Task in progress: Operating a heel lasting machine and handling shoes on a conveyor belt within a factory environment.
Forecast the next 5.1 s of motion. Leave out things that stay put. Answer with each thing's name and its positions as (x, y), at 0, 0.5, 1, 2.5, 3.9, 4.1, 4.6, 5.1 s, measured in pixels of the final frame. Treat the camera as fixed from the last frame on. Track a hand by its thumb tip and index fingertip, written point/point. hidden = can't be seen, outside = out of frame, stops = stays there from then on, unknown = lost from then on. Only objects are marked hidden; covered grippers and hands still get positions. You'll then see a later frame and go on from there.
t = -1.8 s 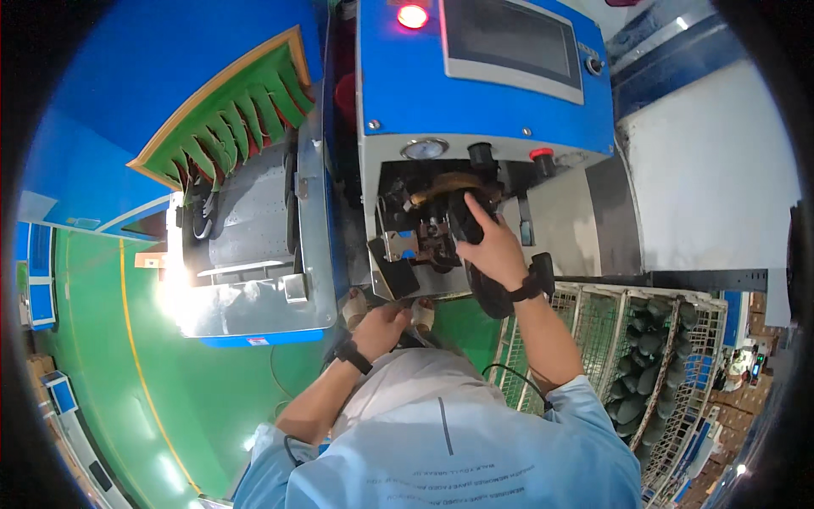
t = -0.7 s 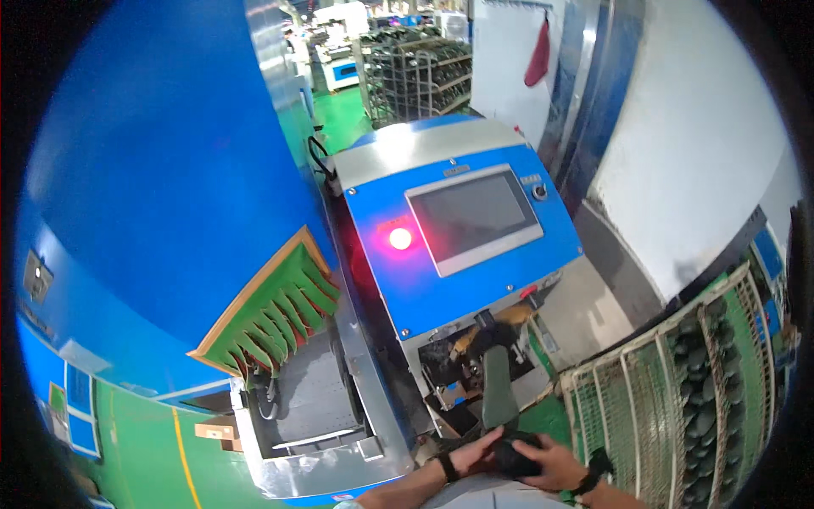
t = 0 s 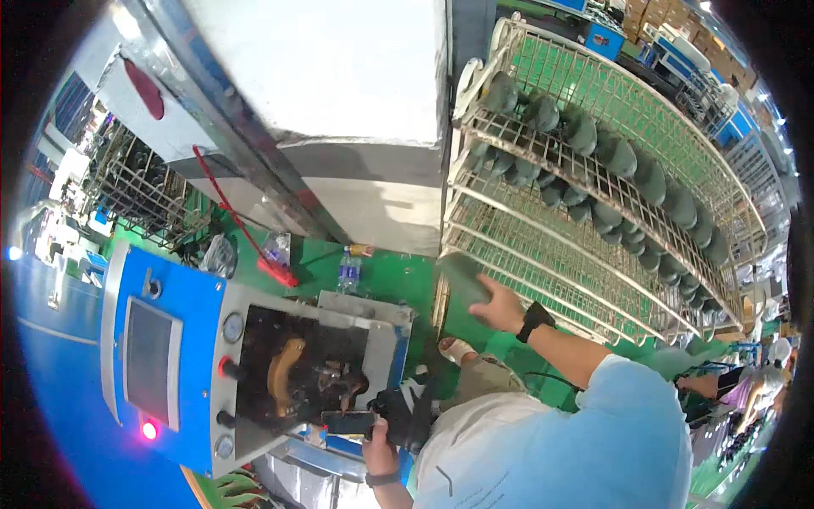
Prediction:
black sneaker with white logo: (404, 415) (436, 401) (402, 435) outside stops
black sneaker with white logo: hidden hidden hidden outside (296, 430) (292, 435) (382, 461) (368, 469)
left hand: (386, 423)/(383, 417) (428, 418)/(416, 417) (397, 469)/(387, 455) (312, 507)/(303, 499) (352, 420)/(358, 418) (358, 417)/(367, 418) (384, 412)/(415, 412) (368, 451)/(374, 441)
right hand: (475, 306)/(484, 272) (503, 212)/(508, 201) (497, 213)/(498, 200) (278, 493)/(235, 475) (326, 384)/(283, 365) (325, 383)/(282, 369) (431, 428)/(392, 431) (371, 403)/(352, 366)

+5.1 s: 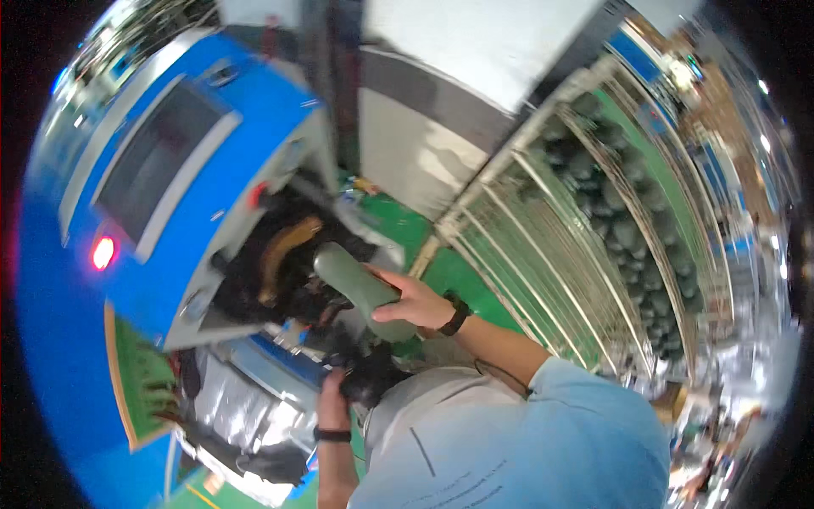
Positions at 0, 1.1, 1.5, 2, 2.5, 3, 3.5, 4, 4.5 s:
black sneaker with white logo: (270, 463) (270, 463) (261, 470) outside hidden hidden hidden hidden hidden
black sneaker with white logo: (373, 378) (355, 398) (262, 446) (375, 504) hidden hidden hidden hidden hidden
black sneaker with white logo: (194, 379) (194, 379) (194, 379) (194, 379) (194, 379) (194, 379) (218, 383) (277, 383) (373, 316)
left hand: (342, 369)/(348, 361) (345, 437)/(332, 423) (296, 457)/(294, 462) outside outside (224, 397)/(209, 391) (235, 381)/(256, 388) (300, 385)/(295, 367) (390, 343)/(385, 348)
right hand: (381, 311)/(371, 266) (511, 245)/(512, 239) (408, 277)/(405, 266) (328, 327)/(319, 322) (273, 343)/(259, 341) (184, 305)/(162, 286) (192, 315)/(168, 298) (294, 397)/(241, 330) (405, 327)/(355, 278)

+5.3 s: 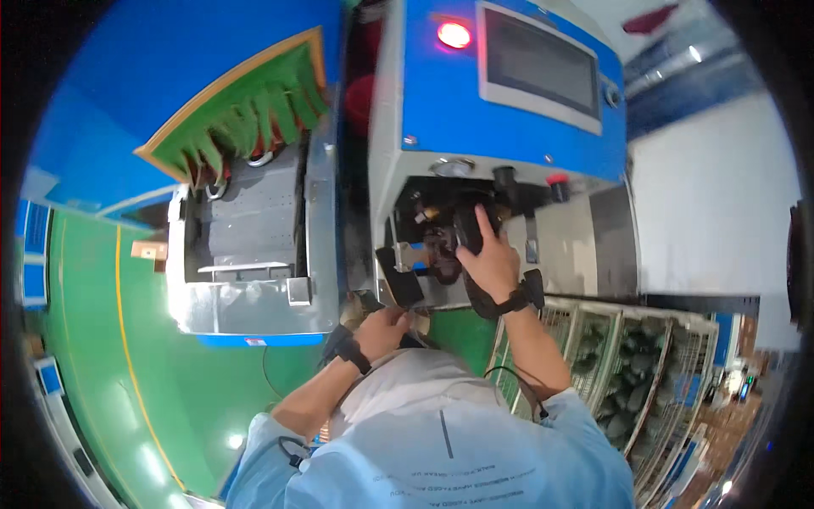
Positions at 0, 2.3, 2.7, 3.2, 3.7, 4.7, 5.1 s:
black sneaker with white logo: (481, 255) (457, 359) (277, 299) (248, 303) stops
black sneaker with white logo: (216, 186) (216, 186) (216, 186) (203, 195) (223, 184) (507, 286) (473, 254)
left hand: (407, 312)/(402, 317) (424, 353)/(419, 338) (256, 328)/(255, 324) (215, 223)/(203, 214) (234, 212)/(229, 209) (428, 311)/(427, 322) (414, 281)/(415, 292)
right hand: (463, 255)/(480, 209) (542, 363)/(549, 367) (545, 299)/(544, 286) (412, 164)/(457, 130) (411, 179)/(455, 144) (492, 270)/(525, 234) (458, 243)/(482, 202)

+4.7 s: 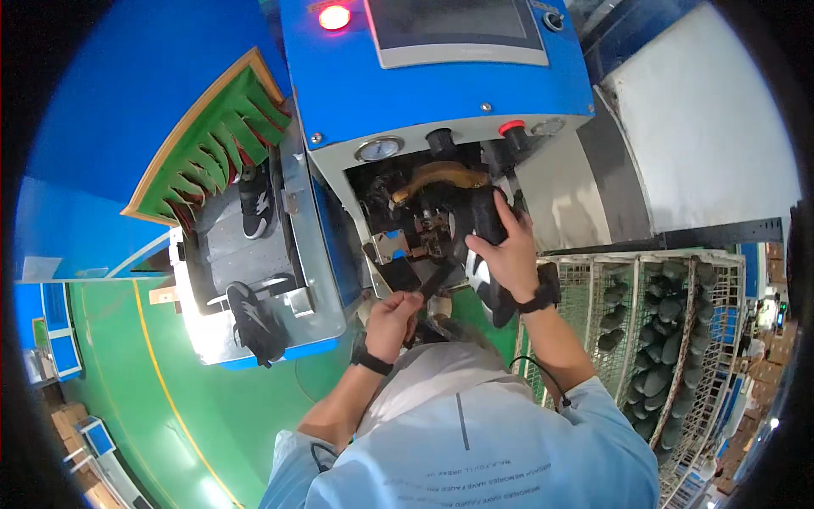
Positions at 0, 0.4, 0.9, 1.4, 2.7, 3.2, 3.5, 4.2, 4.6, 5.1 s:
black sneaker with white logo: (257, 323) (257, 323) (257, 323) (257, 323) (257, 323) (239, 324) (265, 422) hidden hidden hidden
black sneaker with white logo: (488, 255) (448, 228) (457, 234) (457, 351) (451, 356) (244, 317) (264, 429) hidden hidden hidden
black sneaker with white logo: (257, 201) (257, 201) (257, 201) (257, 201) (257, 201) (257, 201) (257, 201) (257, 201) (253, 198) (260, 273)
left hand: (418, 297)/(420, 308) (403, 268)/(406, 279) (423, 288)/(428, 297) (444, 321)/(456, 330) (368, 363)/(362, 353) (280, 338)/(271, 339) (299, 430)/(292, 431) (306, 437)/(297, 434) (275, 206)/(258, 205) (261, 286)/(274, 272)
right hand: (475, 241)/(501, 194) (437, 220)/(451, 172) (451, 235)/(477, 200) (476, 311)/(500, 268) (548, 340)/(556, 338) (490, 300)/(490, 283) (452, 285)/(446, 267) (357, 164)/(352, 120) (336, 130)/(330, 113) (335, 200)/(328, 160)

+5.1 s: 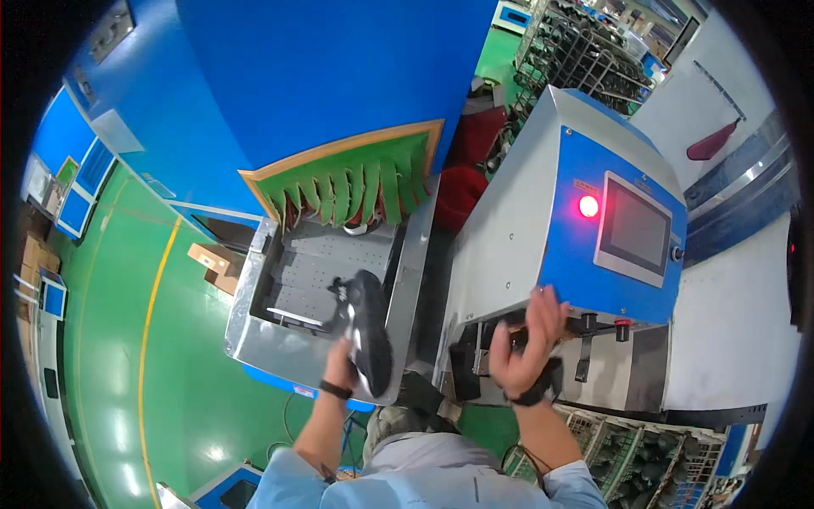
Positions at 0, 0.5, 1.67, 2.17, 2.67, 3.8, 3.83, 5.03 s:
black sneaker with white logo: (366, 331) (526, 428) (541, 370) (520, 434) (497, 442) (541, 490) (526, 493) outside
green shoe last: hidden hidden hidden (537, 373) (522, 384) hidden hidden hidden
left hand: (344, 335)/(358, 327) (487, 420)/(474, 422) (450, 391)/(445, 396) (505, 404)/(508, 429) (460, 415)/(456, 413) (518, 473)/(501, 464) (514, 473)/(496, 464) outside
right hand: (503, 326)/(526, 302) (508, 421)/(527, 366) (530, 359)/(559, 329) (504, 458)/(523, 433) (513, 414)/(532, 388) (553, 471)/(555, 466) (550, 468)/(548, 461) (367, 451)/(365, 432)

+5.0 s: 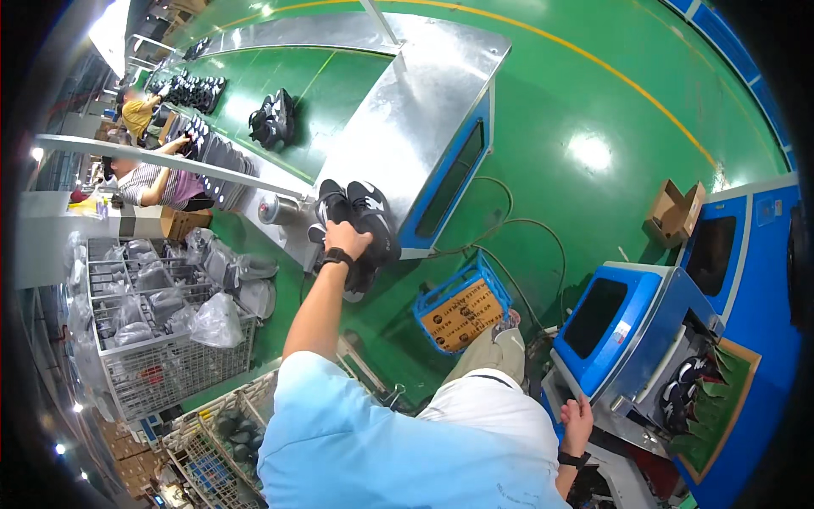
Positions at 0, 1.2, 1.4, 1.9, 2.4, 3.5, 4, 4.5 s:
black sneaker with white logo: (370, 221) (588, 404) (582, 434) (568, 442) (571, 451) (340, 139) hidden hidden
black sneaker with white logo: (334, 214) (573, 379) (592, 405) (560, 426) (562, 426) (315, 140) hidden hidden
left hand: (363, 237)/(348, 233) (576, 377)/(559, 374) (585, 420)/(567, 415) (571, 450)/(571, 440) (554, 467)/(548, 445) (308, 174)/(303, 160) (469, 328)/(479, 324) (473, 337)/(480, 332)
right hand: (572, 402)/(579, 395) (589, 419)/(577, 423) (581, 443)/(573, 443) (573, 444)/(569, 451) (578, 449)/(592, 437) (572, 410)/(573, 405) (480, 451)/(478, 449) (424, 485)/(422, 483)

